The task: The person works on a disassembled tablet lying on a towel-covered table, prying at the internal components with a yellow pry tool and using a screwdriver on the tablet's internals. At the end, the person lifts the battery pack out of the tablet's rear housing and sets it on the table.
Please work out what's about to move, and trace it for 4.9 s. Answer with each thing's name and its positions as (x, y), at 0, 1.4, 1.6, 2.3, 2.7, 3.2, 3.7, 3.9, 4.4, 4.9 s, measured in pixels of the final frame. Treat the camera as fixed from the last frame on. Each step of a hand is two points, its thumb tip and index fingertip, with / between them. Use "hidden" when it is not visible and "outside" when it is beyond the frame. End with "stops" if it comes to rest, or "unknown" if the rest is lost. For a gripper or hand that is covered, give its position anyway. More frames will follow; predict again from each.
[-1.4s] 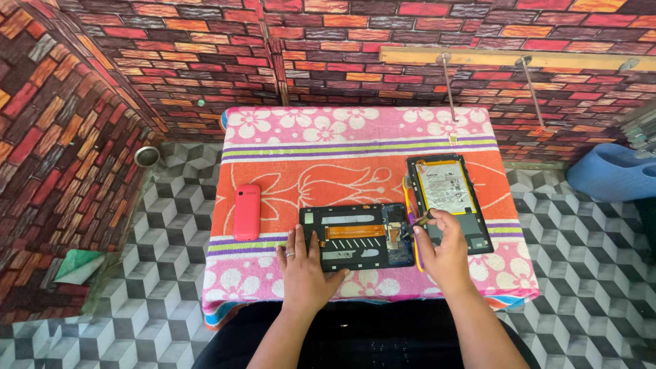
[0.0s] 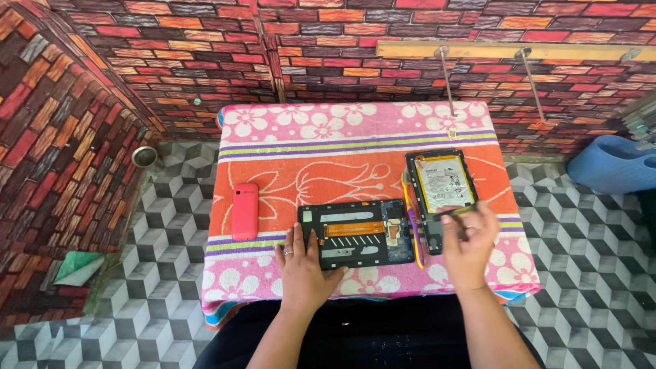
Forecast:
yellow and purple toothbrush: (412, 219) (409, 214) (410, 218) (439, 226) (437, 227) (421, 233) (415, 246) (427, 241) (439, 280) (450, 264)
small black and green screwdriver: (451, 212) hidden hidden (430, 222) stops
left hand: (346, 269)/(309, 230) (336, 271)/(304, 227) (338, 270)/(304, 226) (341, 266)/(312, 227) (345, 260)/(316, 221) (347, 261)/(318, 226) (349, 260)/(320, 224) stops
right hand: (446, 220)/(481, 202) (411, 232)/(413, 223) (414, 232)/(416, 212) (447, 240)/(444, 225) (441, 237)/(439, 220) (426, 244)/(423, 225) (422, 260)/(414, 236) (430, 251)/(425, 231) (447, 288)/(428, 270) (461, 273)/(445, 255)

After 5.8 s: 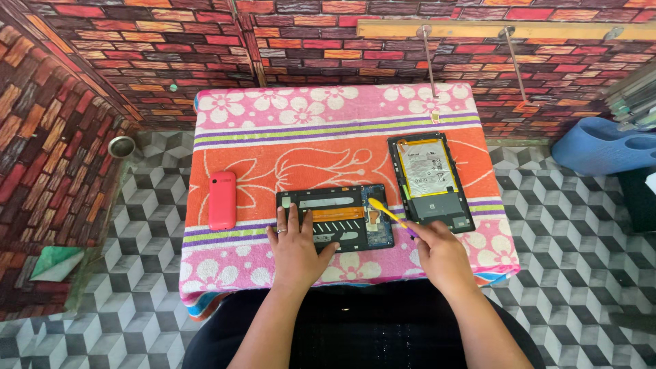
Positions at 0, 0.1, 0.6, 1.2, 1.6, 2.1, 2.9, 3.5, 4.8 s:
yellow and purple toothbrush: (410, 231) (421, 225) (404, 225) (398, 219) (406, 219) (393, 221) (330, 228) (331, 272) (353, 251)
left hand: (335, 246)/(306, 212) (335, 246)/(306, 211) (335, 247)/(306, 212) (335, 248)/(307, 212) (332, 250)/(305, 211) (310, 239)/(282, 210) (278, 222)/(266, 207) (271, 225)/(267, 209) (295, 234)/(289, 216)
right hand: (418, 240)/(410, 223) (427, 232)/(419, 216) (414, 236)/(405, 216) (408, 230)/(398, 211) (414, 231)/(406, 213) (396, 229)/(391, 211) (337, 247)/(328, 229) (343, 281)/(327, 259) (366, 260)/(352, 246)

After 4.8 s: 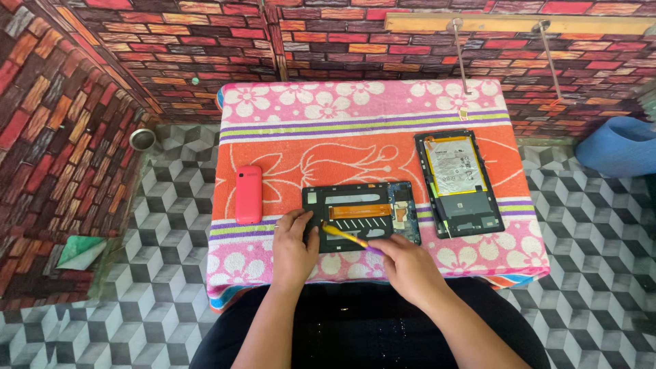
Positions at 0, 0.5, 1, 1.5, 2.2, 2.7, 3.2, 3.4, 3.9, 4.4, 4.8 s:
yellow and purple toothbrush: (372, 248) (415, 260) (379, 255) (448, 256) (439, 221) (451, 253) (440, 249) (397, 252) (405, 219) (351, 225) (366, 247)
left hand: (314, 230)/(309, 212) (326, 226)/(315, 208) (321, 226)/(311, 210) (324, 224)/(314, 210) (327, 238)/(314, 217) (327, 233)/(314, 215) (302, 223)/(301, 215) (299, 220)/(298, 213) (306, 222)/(305, 217) (308, 224)/(303, 211) (302, 223)/(296, 206)
right hand: (385, 258)/(372, 243) (432, 266)/(419, 249) (396, 262)/(383, 247) (463, 263)/(451, 248) (454, 230)/(446, 214) (463, 261)/(453, 246) (451, 259)/(440, 244) (409, 262)/(397, 248) (410, 227)/(404, 214) (363, 237)/(352, 220) (376, 258)/(366, 245)

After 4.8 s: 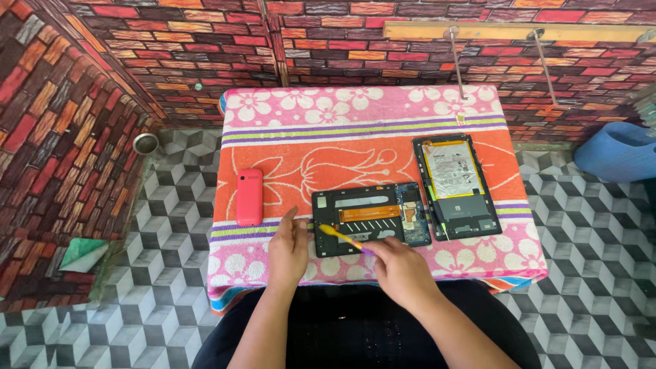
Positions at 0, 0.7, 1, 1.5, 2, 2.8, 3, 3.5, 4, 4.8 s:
yellow and purple toothbrush: (366, 250) (447, 248) (440, 229) (454, 227) (447, 238) (468, 210) (434, 197) (416, 185) stops
small black and green screwdriver: (439, 213) (439, 213) (439, 213) (439, 213) (439, 213) (439, 213) (439, 213) (433, 198) (451, 202) (430, 212)
left hand: (302, 226)/(297, 209) (335, 229)/(322, 214) (338, 235)/(327, 216) (340, 256)/(327, 218) (328, 256)/(314, 208) (335, 253)/(319, 212) (334, 257)/(318, 215) (333, 261)/(320, 223) (369, 270)/(367, 253) (380, 267)/(361, 257)
right hand: (375, 261)/(365, 248) (454, 258)/(446, 243) (446, 238)/(444, 223) (461, 240)/(456, 223) (453, 250)/(448, 234) (467, 225)/(467, 207) (439, 212)/(440, 197) (432, 203)/(431, 192) (446, 206)/(460, 181) (423, 219)/(427, 210)

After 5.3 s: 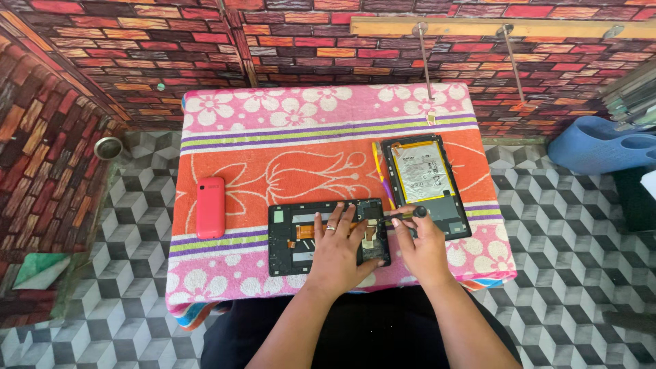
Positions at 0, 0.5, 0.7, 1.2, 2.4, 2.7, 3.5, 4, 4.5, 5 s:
small black and green screwdriver: (404, 216) (431, 223) (440, 227) (410, 237) (403, 224) (404, 225) (400, 223) (397, 218) (402, 223) (401, 224)
left hand: (380, 265)/(364, 221) (393, 277)/(374, 221) (370, 285)/(364, 217) (359, 283)/(345, 214) (362, 280)/(349, 219) (366, 281)/(351, 221) (367, 279)/(352, 224) stops
right hand: (396, 220)/(399, 210) (421, 233)/(443, 205) (427, 240)/(472, 208) (402, 250)/(425, 226) (399, 233)/(420, 212) (398, 232)/(418, 216) (397, 227)/(415, 211) (397, 227)/(416, 209) (402, 229)/(418, 212) (401, 230)/(418, 214)

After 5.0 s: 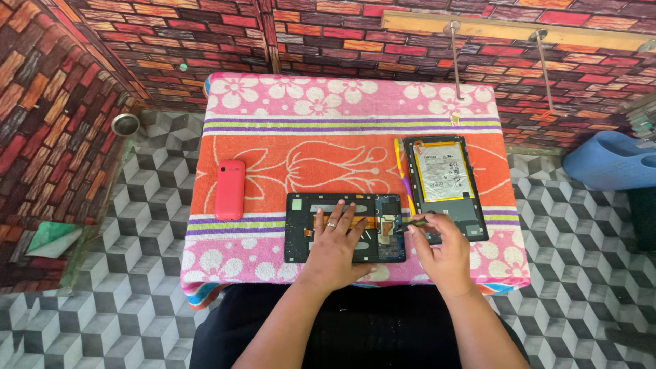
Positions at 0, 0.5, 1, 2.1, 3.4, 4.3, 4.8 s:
left hand: (374, 270)/(363, 219) (371, 270)/(361, 219) (372, 270)/(361, 219) (371, 269)/(359, 219) (371, 269)/(361, 222) (356, 267)/(343, 216) (341, 263)/(311, 209)

